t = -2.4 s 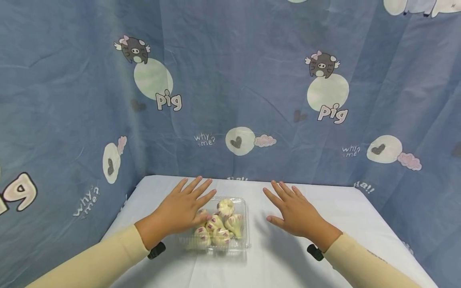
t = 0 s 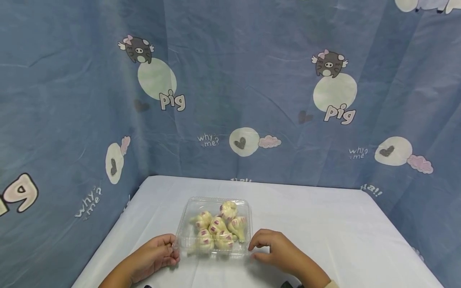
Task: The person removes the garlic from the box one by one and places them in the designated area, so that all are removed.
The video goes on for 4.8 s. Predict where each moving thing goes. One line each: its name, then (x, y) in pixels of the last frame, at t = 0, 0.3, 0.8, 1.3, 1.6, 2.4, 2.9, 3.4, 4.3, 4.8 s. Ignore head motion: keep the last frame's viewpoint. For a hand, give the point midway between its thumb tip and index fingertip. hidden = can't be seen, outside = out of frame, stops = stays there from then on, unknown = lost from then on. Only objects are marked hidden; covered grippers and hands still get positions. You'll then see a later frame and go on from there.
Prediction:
clear plastic clamshell box: (215, 227) (216, 227) (216, 227) (215, 228) (215, 228) (216, 226) (216, 225) (217, 217) stops
left hand: (166, 247) (166, 247) (166, 247) (165, 250) (164, 250) (173, 227) stops
right hand: (241, 251) (241, 250) (240, 246) (240, 246) (240, 245) (241, 234) (249, 207) (252, 191) (246, 194) (244, 197)

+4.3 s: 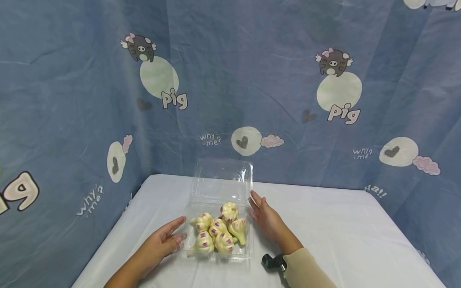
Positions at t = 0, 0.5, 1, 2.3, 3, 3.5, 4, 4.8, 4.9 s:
right hand: (247, 194) (246, 197) (245, 200) (224, 219) (216, 214) stops

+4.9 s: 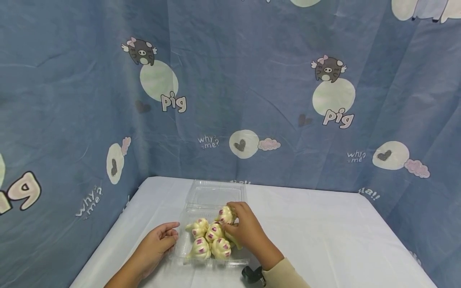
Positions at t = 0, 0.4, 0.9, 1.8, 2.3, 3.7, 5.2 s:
white garlic bulb with purple marks: (226, 214) (230, 212) (239, 207) (256, 210) (261, 214) (283, 219) (306, 226)
right hand: (215, 213) (219, 210) (228, 206) (246, 208) (251, 212) (272, 216) (295, 223)

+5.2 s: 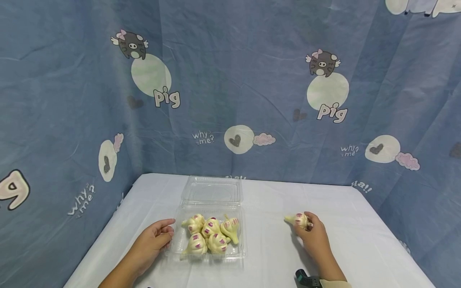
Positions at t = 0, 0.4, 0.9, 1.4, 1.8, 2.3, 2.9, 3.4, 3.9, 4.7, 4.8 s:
right hand: (289, 217) (291, 219) (291, 219) (290, 219) (290, 219) (290, 217) (284, 211) (267, 215) (247, 223) (229, 230) (227, 231)

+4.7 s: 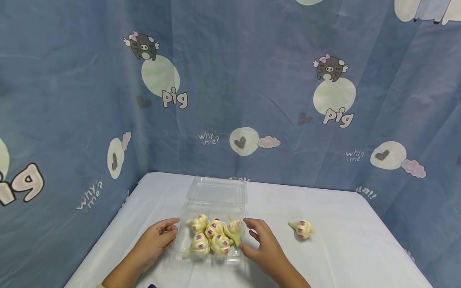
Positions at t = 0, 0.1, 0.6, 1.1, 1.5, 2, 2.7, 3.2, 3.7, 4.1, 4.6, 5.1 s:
white garlic bulb with purple marks: (220, 244) (220, 244) (220, 244) (220, 244) (220, 244) (220, 244) (219, 244) (218, 244) (218, 244) (217, 243) (218, 237) (220, 230)
right hand: (232, 231) (230, 232) (222, 233) (215, 235) (209, 237) (205, 239) (204, 244) (204, 243) (204, 238) (205, 236) (207, 231) (212, 223)

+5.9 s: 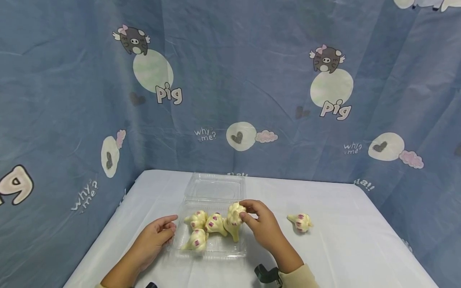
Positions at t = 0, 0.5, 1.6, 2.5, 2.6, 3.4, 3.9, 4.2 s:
white garlic bulb with purple marks: (236, 214) (250, 208) (277, 205) (300, 205) (302, 205) (318, 210) (321, 219) (321, 222)
right hand: (229, 207) (243, 203) (272, 201) (296, 201) (299, 201) (315, 206) (317, 214) (315, 217)

